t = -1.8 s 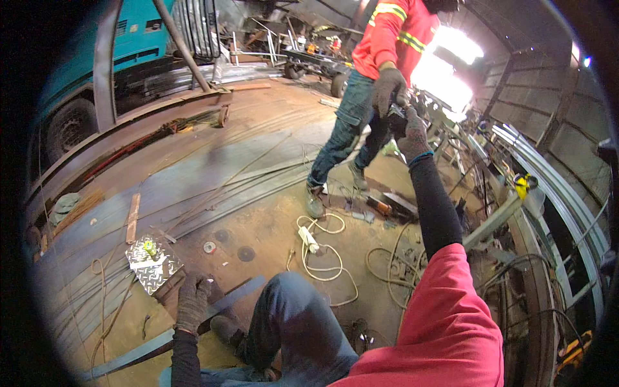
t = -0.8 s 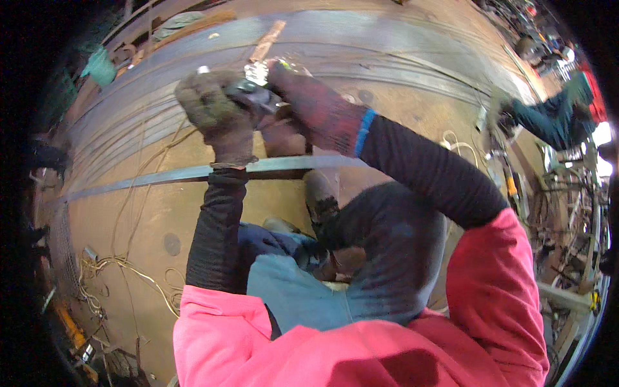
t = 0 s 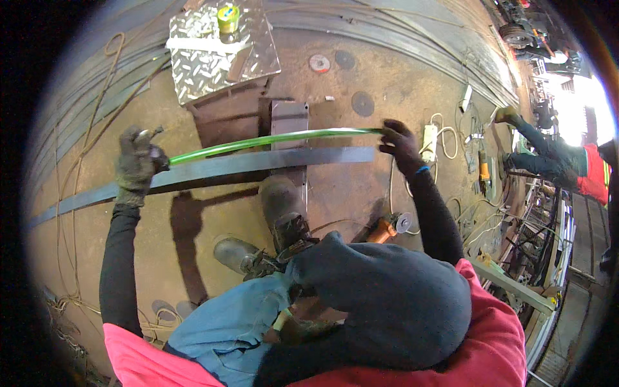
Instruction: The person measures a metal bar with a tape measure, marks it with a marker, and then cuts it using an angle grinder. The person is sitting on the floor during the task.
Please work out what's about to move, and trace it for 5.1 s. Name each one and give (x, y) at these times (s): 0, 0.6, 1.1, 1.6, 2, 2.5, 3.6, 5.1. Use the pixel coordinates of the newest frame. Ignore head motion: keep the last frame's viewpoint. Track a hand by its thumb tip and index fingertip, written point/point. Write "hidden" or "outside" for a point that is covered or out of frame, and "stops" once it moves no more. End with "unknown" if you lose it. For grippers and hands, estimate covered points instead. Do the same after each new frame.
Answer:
tape measure with green blade: (159, 160) (150, 187) (147, 178) (148, 175) (153, 172) (160, 172) (151, 181) (157, 182)
white chalk marker: (143, 134) hidden hidden hidden hidden (132, 158) hidden (140, 172)
left hand: (146, 139)/(143, 131) (131, 178)/(128, 173) (126, 171)/(123, 165) (126, 169)/(123, 164) (127, 162)/(127, 160) (132, 160)/(131, 160) (143, 176)/(140, 166) (139, 173)/(138, 172)
right hand: (385, 128)/(384, 123) (376, 153)/(377, 147) (376, 153)/(376, 150) (375, 155)/(375, 150) (371, 154)/(378, 146) (371, 155)/(375, 144) (267, 143)/(259, 128) (255, 166)/(248, 150)

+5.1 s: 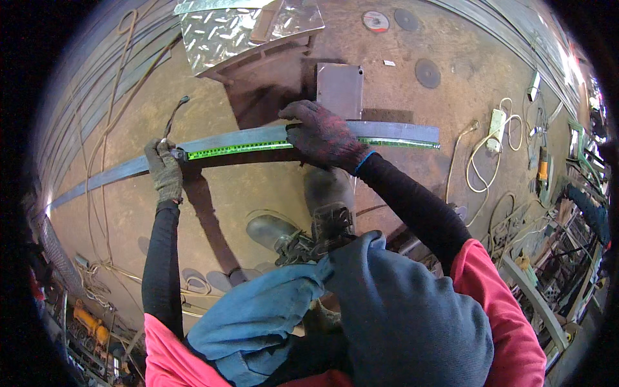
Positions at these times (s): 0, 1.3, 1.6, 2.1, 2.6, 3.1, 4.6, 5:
white chalk marker: (163, 141) (166, 138) (165, 140) (164, 141) (193, 120) (279, 212) stops
left hand: (162, 143)/(162, 142) (164, 140)/(163, 139) (165, 143)/(161, 140) (164, 146)/(161, 146) (180, 155)/(173, 142) (176, 166)/(173, 148) (186, 159)/(184, 140) (189, 157)/(187, 140)
right hand: (294, 135)/(286, 115) (176, 139)/(172, 132) (170, 141)/(169, 135) (168, 141)/(168, 143) (195, 120)/(198, 122) (287, 216)/(281, 209) (287, 209)/(280, 204) (287, 208)/(280, 203)

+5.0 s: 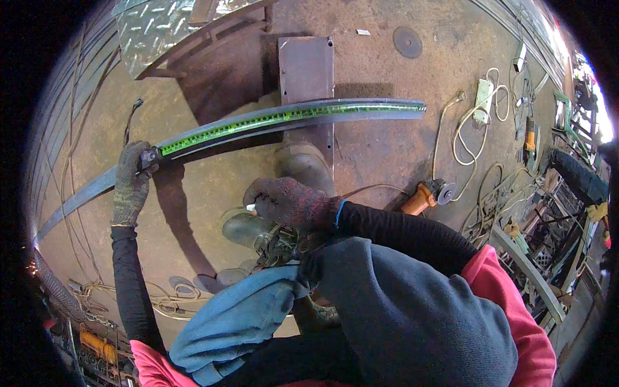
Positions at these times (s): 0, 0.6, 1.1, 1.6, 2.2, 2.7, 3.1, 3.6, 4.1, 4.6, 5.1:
tape measure with green blade: (149, 157) (150, 158) (148, 159) (138, 163) (121, 170) (118, 169) (123, 168) (131, 168) stops
white chalk marker: (251, 207) (250, 206) (250, 206) (251, 207) (253, 201) (319, 99) (300, 102) (291, 106) stops
left hand: (150, 164)/(145, 146) (153, 168)/(147, 148) (150, 170)/(146, 149) (136, 174)/(134, 154) (116, 180)/(117, 158) (112, 180)/(115, 159) (122, 173)/(121, 155) (131, 170)/(135, 155) stops
right hand: (260, 207)/(251, 201) (259, 207)/(250, 201) (256, 207)/(248, 199) (259, 206)/(251, 199) (258, 204)/(247, 193) (325, 104)/(315, 94) (313, 102)/(299, 97) (304, 106)/(294, 99) stops

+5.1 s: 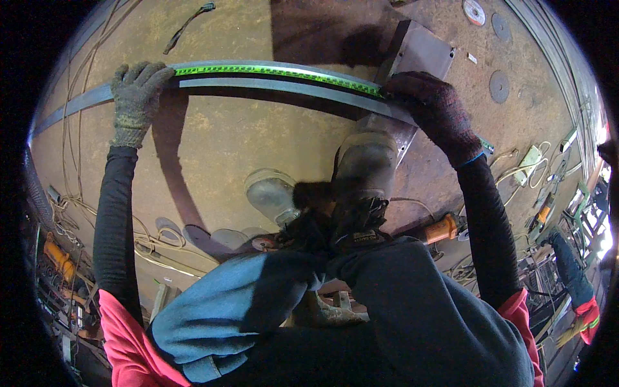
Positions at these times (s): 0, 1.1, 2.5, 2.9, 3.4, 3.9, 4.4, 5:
white chalk marker: (382, 90) (383, 92) (336, 71) (337, 69) (327, 71) (328, 72) (325, 73) (322, 62)
right hand: (400, 97)/(391, 87) (417, 102)/(407, 91) (347, 74)/(340, 59) (357, 66)/(344, 54) (337, 73)/(329, 63) (341, 74)/(331, 64) (337, 76)/(330, 68) (356, 65)/(342, 58)

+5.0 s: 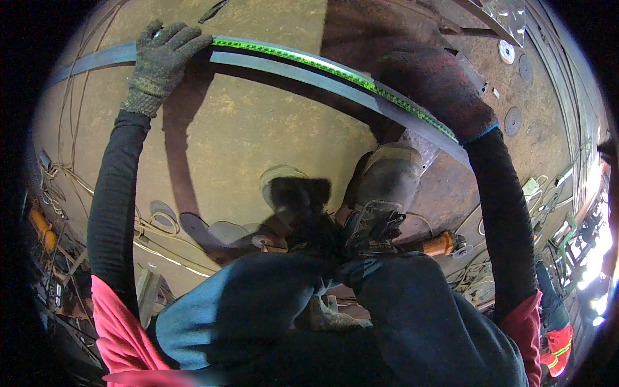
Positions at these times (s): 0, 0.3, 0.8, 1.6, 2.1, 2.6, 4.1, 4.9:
white chalk marker: (374, 71) (376, 65) (378, 53) (316, 52) (316, 54) (316, 54) (373, 38) (411, 57)
left hand: (183, 50)/(205, 34) (187, 52)/(205, 38) (195, 52)/(210, 38) (195, 52)/(211, 38) (196, 51)/(212, 35) (195, 51)/(210, 35) (193, 51)/(208, 39) (192, 54)/(205, 38)
right hand: (400, 80)/(389, 71) (432, 81)/(421, 68) (393, 55)/(379, 44) (324, 50)/(319, 49) (320, 54)/(315, 50) (320, 56)/(316, 51) (381, 37)/(375, 30) (421, 59)/(411, 50)

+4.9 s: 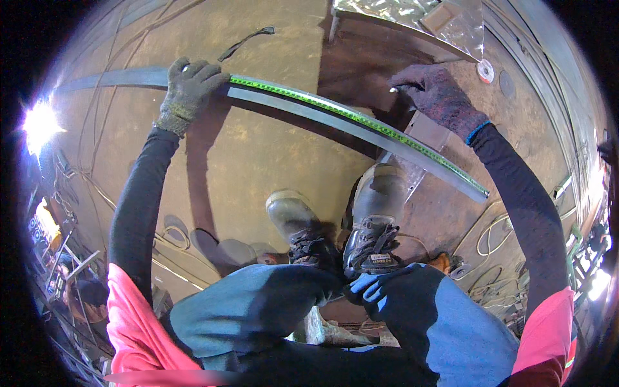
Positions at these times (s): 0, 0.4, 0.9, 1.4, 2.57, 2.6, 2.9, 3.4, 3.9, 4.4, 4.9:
tape measure with green blade: (215, 82) (212, 82) (222, 116) (242, 148) outside outside outside stops
white chalk marker: (394, 90) (406, 130) (334, 262) (336, 221) (333, 215) (332, 216) (334, 215) (382, 217) (422, 219) (470, 224) (487, 193)
metal try square: hidden hidden outside outside outside outside outside outside (507, 196) (473, 173) (480, 165)
left hand: (213, 87)/(224, 74) (210, 88)/(220, 74) (215, 124)/(231, 110) (240, 155)/(254, 143) (440, 27)/(433, 6) (437, 26)/(430, 6) (432, 21)/(423, 0) (459, 1)/outside (450, 197)/(472, 185) (435, 192)/(442, 183) (439, 188)/(447, 179)
right hand: (402, 90)/(394, 83) (414, 124)/(408, 114) (350, 264)/(339, 254) (343, 222)/(339, 213) (342, 213)/(334, 209) (342, 213)/(335, 208) (344, 215)/(335, 207) (347, 211)/(337, 205) (432, 210)/(425, 208) (475, 229)/(468, 222) (492, 201)/(485, 191)

